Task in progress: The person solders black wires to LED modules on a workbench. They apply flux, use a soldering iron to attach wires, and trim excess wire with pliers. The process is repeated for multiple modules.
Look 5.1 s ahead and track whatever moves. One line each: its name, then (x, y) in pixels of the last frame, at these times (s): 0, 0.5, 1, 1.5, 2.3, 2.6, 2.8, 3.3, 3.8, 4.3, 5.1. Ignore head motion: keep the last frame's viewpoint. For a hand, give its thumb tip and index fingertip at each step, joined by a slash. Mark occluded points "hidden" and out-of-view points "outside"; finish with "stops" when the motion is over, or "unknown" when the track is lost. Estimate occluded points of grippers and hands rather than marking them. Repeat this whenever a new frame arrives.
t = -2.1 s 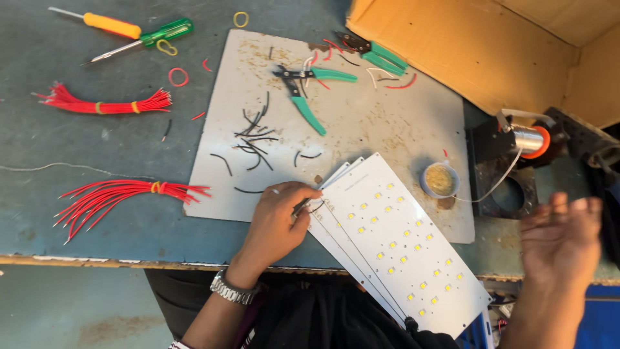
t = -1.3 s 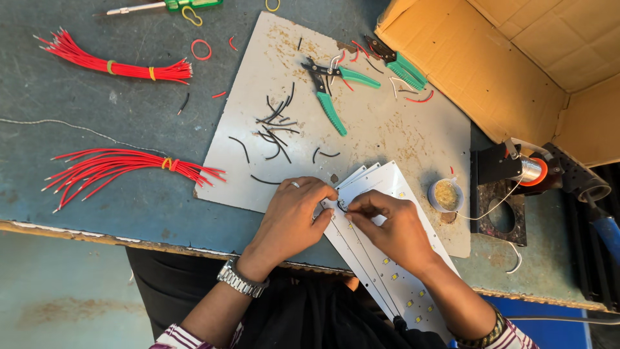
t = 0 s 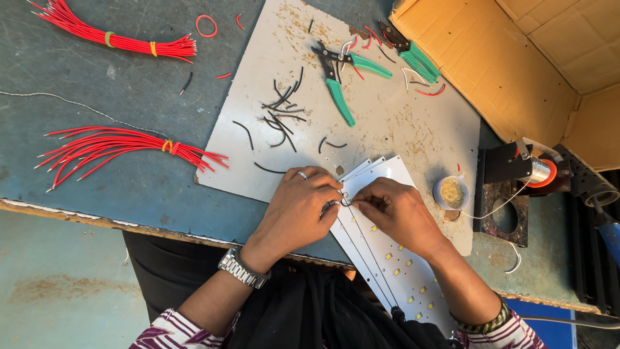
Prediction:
green-handled wire cutter pliers: (342, 75) (342, 75) (342, 75) (340, 71) (402, 224) (398, 223) (398, 221) (394, 221) (396, 222) (397, 223) (388, 221)
short black wire: (346, 203) (349, 204) (355, 201) (353, 197) (348, 191) (345, 190) (344, 190) (344, 187) hidden hidden hidden
left hand: (334, 207)/(338, 202) (345, 209)/(348, 205) (349, 207)/(348, 206) (347, 202)/(344, 200) (341, 197)/(340, 195) (341, 195)/(341, 193) (341, 195)/(341, 192) (340, 197)/(340, 194) (339, 196)/(339, 193) stops
right hand: (359, 207)/(360, 199) (360, 207)/(362, 199) (371, 174)/(370, 157) (337, 115)/(350, 49) (404, 251)/(381, 214) (400, 249)/(378, 217) (399, 245)/(379, 210) (400, 243)/(377, 210) (400, 247)/(388, 206) (405, 248)/(392, 206) (392, 242)/(364, 216)

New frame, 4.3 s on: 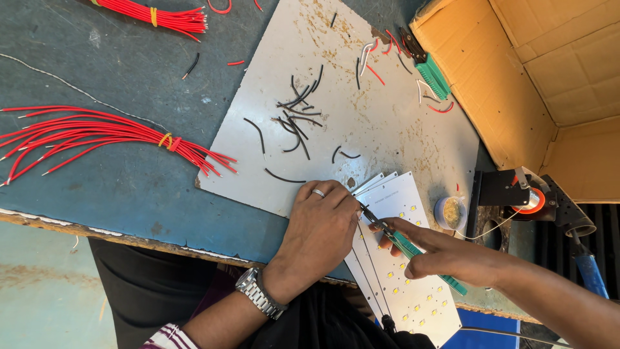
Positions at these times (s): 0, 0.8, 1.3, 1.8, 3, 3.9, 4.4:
green-handled wire cutter pliers: (405, 243) (401, 244) (400, 244) (416, 238) (403, 255) stops
right hand: (414, 272)/(395, 222) (404, 267)/(370, 233) (408, 267)/(367, 238) (426, 263)/(383, 224) (404, 283)/(384, 239) (403, 282)/(377, 249) (397, 280)/(379, 250)

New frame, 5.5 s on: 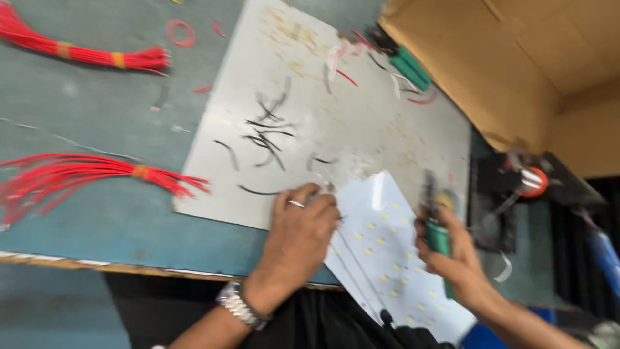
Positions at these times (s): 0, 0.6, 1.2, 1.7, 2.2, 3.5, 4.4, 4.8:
green-handled wire cutter pliers: (437, 233) (381, 101) (386, 105) stops
small round flux cup: (447, 202) (447, 202) (447, 202) (447, 202) (447, 202) (380, 221) (367, 223) (366, 227)
right hand: (438, 258)/(427, 207) (362, 127)/(386, 85) (388, 195)/(385, 187) (365, 228)/(359, 212) (363, 223)/(358, 209) (380, 248)/(407, 179) (371, 247)/(382, 179) (371, 254)/(381, 185)

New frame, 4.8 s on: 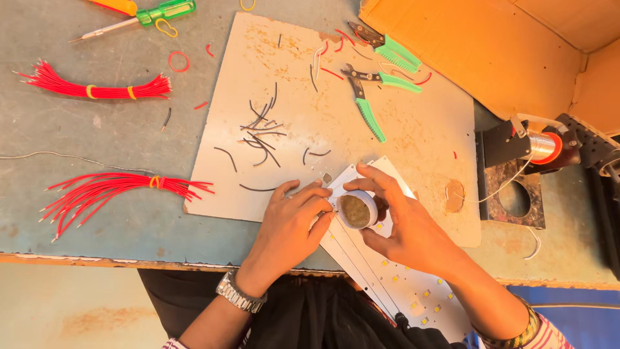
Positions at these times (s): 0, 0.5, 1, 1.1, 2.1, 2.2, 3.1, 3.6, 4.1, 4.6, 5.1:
blue-handled soldering iron: hidden hidden hidden hidden hidden hidden hidden outside (442, 240) (423, 237) (426, 236)
small round flux cup: (356, 209) (359, 211) (362, 213) (372, 200) (429, 142) stops
right hand: (365, 235)/(362, 166) (366, 236)/(363, 166) (371, 238)/(366, 165) (377, 224)/(383, 152) (432, 181)/(476, 131) (459, 195)/(505, 150) outside outside/(613, 254) (437, 233)/(434, 226) (411, 228)/(409, 223) (415, 227)/(413, 221)

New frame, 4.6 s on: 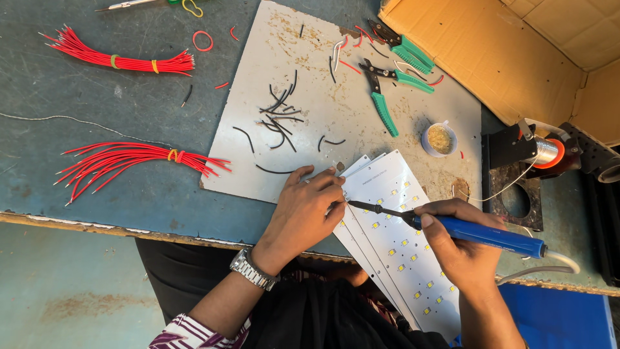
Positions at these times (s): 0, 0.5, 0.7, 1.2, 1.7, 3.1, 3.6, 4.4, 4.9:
blue-handled soldering iron: (436, 223) (439, 222) (445, 221) (438, 219) (437, 219) (443, 216) (460, 215) (446, 245) (430, 231)
white LED board: (412, 244) (412, 244) (412, 244) (412, 244) (412, 244) (412, 244) (412, 244) (403, 238) (401, 234)
short black wire: (345, 201) (347, 200) (347, 200) (347, 200) (347, 200) (346, 200) (345, 198) (346, 198) (338, 180)
left hand: (341, 202)/(339, 202) (341, 203)/(338, 202) (341, 202)/(337, 201) (343, 203)/(338, 202) (341, 202)/(337, 203) (342, 201)/(337, 201) (343, 202)/(337, 201) (333, 201)/(343, 192) (331, 184)/(339, 163)
right hand: (424, 215)/(422, 210) (428, 214)/(426, 208) (434, 213)/(432, 207) (426, 211)/(423, 206) (423, 212)/(420, 206) (430, 207)/(427, 202) (451, 211)/(451, 200) (396, 309)/(438, 248) (386, 287)/(424, 226)

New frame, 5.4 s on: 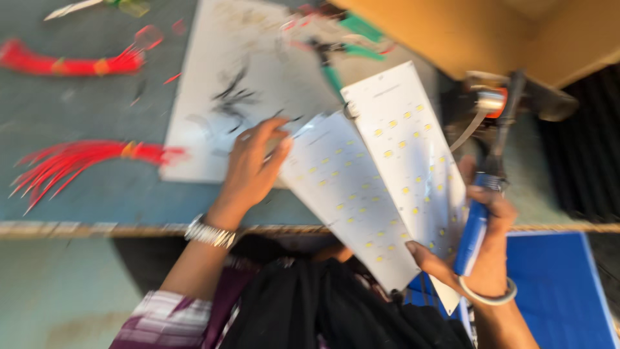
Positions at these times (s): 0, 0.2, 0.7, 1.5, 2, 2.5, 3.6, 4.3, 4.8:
blue-handled soldering iron: (487, 184) outside outside (381, 207) (382, 190) (381, 192) (391, 178) (409, 182) (440, 193)
white LED board: (412, 179) (564, 159) outside hidden hidden hidden hidden hidden hidden
white LED board: (356, 202) (356, 202) (356, 202) (360, 197) (359, 192) (355, 189) (357, 179) (367, 180) (367, 180)
white LED board: (323, 216) (323, 216) (323, 216) (332, 213) (324, 196) (322, 195) (322, 184) (317, 170) (317, 170)
short black wire: (350, 110) (516, 63) hidden hidden hidden hidden hidden hidden hidden
short black wire: (291, 118) (291, 118) (291, 118) (291, 118) (291, 118) (291, 118) (320, 146) (361, 184) (361, 203)
left hand: (289, 142)/(285, 122) (289, 146)/(287, 128) (295, 149)/(293, 139) (299, 171)/(299, 129) (263, 114)/(259, 109) (274, 119)/(285, 103) (319, 156)/(320, 165) (355, 180)/(358, 189) (358, 206)/(357, 204)
right hand: (411, 245)/(475, 192) (517, 235)/outside outside (368, 252)/(378, 210) (358, 238)/(374, 198) (358, 239)/(372, 198) (360, 215)/(384, 184) (368, 206)/(401, 190) (413, 212)/(440, 198)

